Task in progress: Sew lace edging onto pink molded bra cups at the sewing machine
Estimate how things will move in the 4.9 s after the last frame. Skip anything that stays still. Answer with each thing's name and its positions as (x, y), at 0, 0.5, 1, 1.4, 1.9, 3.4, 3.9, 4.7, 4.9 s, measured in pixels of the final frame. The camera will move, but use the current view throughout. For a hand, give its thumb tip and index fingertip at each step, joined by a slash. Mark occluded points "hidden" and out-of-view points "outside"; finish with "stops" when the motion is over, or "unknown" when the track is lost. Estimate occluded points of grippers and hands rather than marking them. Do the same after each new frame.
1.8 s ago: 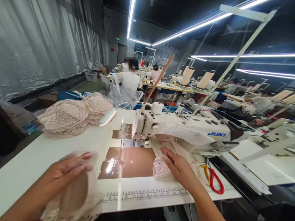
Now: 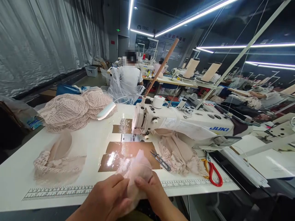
pink molded bra cup with lace: (135, 179) (151, 163) (123, 207) (127, 218) (131, 187) (131, 169) (126, 180) (123, 178) (120, 185)
left hand: (127, 196)/(131, 188) (111, 205)/(116, 178) (107, 210)/(109, 213) (125, 211)/(130, 175) (130, 173)/(126, 183) (116, 183)/(110, 188) (111, 182)/(113, 171) unknown
right hand: (137, 176)/(131, 172) (156, 208)/(152, 204) (149, 182)/(147, 182) (130, 218)/(135, 213) (141, 170)/(131, 171) (145, 155)/(146, 160) (143, 161)/(144, 166) (125, 177)/(128, 175) (120, 180)/(122, 183)

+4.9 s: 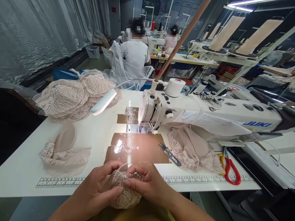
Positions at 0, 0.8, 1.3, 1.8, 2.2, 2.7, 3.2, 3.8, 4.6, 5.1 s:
pink molded bra cup with lace: (124, 187) (126, 184) (132, 185) (101, 136) (123, 139) (127, 142) (127, 136) (126, 135) (113, 135) (104, 138)
pink molded bra cup with lace: (64, 150) (64, 150) (64, 150) (64, 150) (64, 150) (64, 150) (64, 150) (64, 150) (64, 150) (62, 159)
left hand: (119, 190)/(125, 162) (127, 170)/(124, 176) (134, 172)/(131, 176) (104, 131)/(100, 134) (138, 143)/(138, 148) (138, 141)/(141, 139) (138, 136)/(141, 134) (136, 135)/(139, 136) (120, 132)/(122, 123) (46, 154)/(48, 161)
right hand: (125, 183)/(126, 185) (130, 171)/(129, 169) (136, 171)/(137, 173) (155, 147)/(152, 146) (148, 143)/(142, 144) (145, 143)/(141, 142) (148, 141)/(141, 137) (148, 143)/(140, 136) (146, 140)/(140, 134) (136, 151)/(134, 137)

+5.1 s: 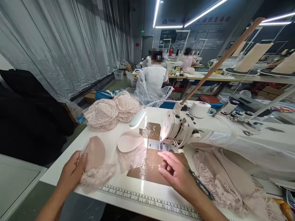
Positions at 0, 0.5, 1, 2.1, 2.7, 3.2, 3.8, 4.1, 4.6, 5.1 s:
pink molded bra cup with lace: (130, 150) (132, 149) (106, 147) stops
pink molded bra cup with lace: (95, 163) (163, 204) (181, 179) (150, 202) (149, 183) (150, 200) (153, 198) (153, 195) (160, 190) (165, 186)
left hand: (88, 156)/(87, 162) (143, 165)/(143, 163) (132, 182)/(135, 155) (152, 193)/(158, 182) (151, 177)/(149, 166) (155, 198)/(159, 188) (153, 195)/(154, 186) (150, 188)/(151, 180) (143, 180)/(157, 178) unknown
right hand: (160, 168)/(157, 153) (175, 197)/(156, 181) (170, 207)/(169, 211) (172, 197)/(162, 192) (170, 186)/(165, 173) (164, 200)/(160, 176) (170, 197)/(164, 196) (169, 190)/(169, 193) (169, 182)/(169, 188) (174, 180)/(172, 178)

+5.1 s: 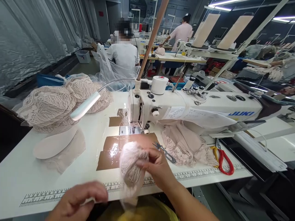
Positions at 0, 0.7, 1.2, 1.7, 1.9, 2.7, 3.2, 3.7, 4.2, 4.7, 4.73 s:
pink molded bra cup with lace: (133, 169) (118, 193) (119, 189) (121, 190) (123, 190) (126, 191) (128, 190) (133, 186) (129, 188) (106, 141) (105, 139)
right hand: (137, 163)/(136, 161) (123, 184)/(123, 169) (126, 176)/(127, 168) (125, 177)/(125, 162) (126, 169)/(128, 173) (128, 170)/(130, 175) (130, 171)/(130, 171) (130, 178)/(130, 182) (129, 168)/(132, 169) (148, 146)/(144, 147) (147, 146)/(142, 146)

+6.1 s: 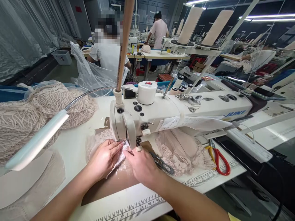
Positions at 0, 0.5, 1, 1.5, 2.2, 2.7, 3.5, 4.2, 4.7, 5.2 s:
pink molded bra cup with lace: (105, 150) (104, 148) (116, 196) (119, 189) (118, 190) (118, 189) (111, 173) (101, 170) (102, 168) (102, 167)
left hand: (120, 151)/(122, 154) (113, 150)/(117, 141) (112, 176)/(119, 164) (122, 160)/(124, 152) (122, 154)/(113, 157) (124, 167)/(126, 155) (110, 160)/(123, 152) (119, 169)/(119, 175) (122, 176)/(129, 171) (123, 176)/(130, 170)
right hand: (136, 160)/(125, 154) (134, 158)/(124, 152) (133, 162)/(125, 162) (136, 161)/(131, 161) (136, 161)/(129, 158) (136, 159)/(128, 156) (134, 156)/(129, 155) (141, 179)/(132, 178) (142, 181)/(134, 180) (142, 176)/(131, 175)

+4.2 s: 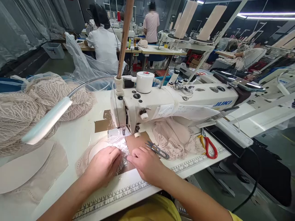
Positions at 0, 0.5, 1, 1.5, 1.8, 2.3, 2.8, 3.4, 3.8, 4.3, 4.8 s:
pink molded bra cup with lace: (102, 157) (104, 155) (104, 154) (102, 156) (103, 156) (103, 155) (103, 153) (102, 138) (100, 135) (100, 133) (109, 156)
left hand: (120, 155)/(119, 161) (122, 161)/(128, 157) (123, 161)/(129, 156) (118, 153)/(124, 146) (115, 153)/(122, 145) (116, 152)/(124, 144) (113, 150)/(124, 142) (112, 138)/(121, 136) (116, 142)/(125, 139) (115, 138)/(124, 137) (114, 142)/(114, 142)
right hand: (140, 163)/(131, 163) (140, 165)/(133, 165) (140, 161)/(131, 160) (140, 162)/(133, 160) (141, 162)/(134, 162) (140, 162)/(133, 160) (138, 158)/(133, 158) (134, 145)/(129, 144) (133, 143)/(126, 139) (133, 143)/(124, 138) (133, 141)/(126, 140)

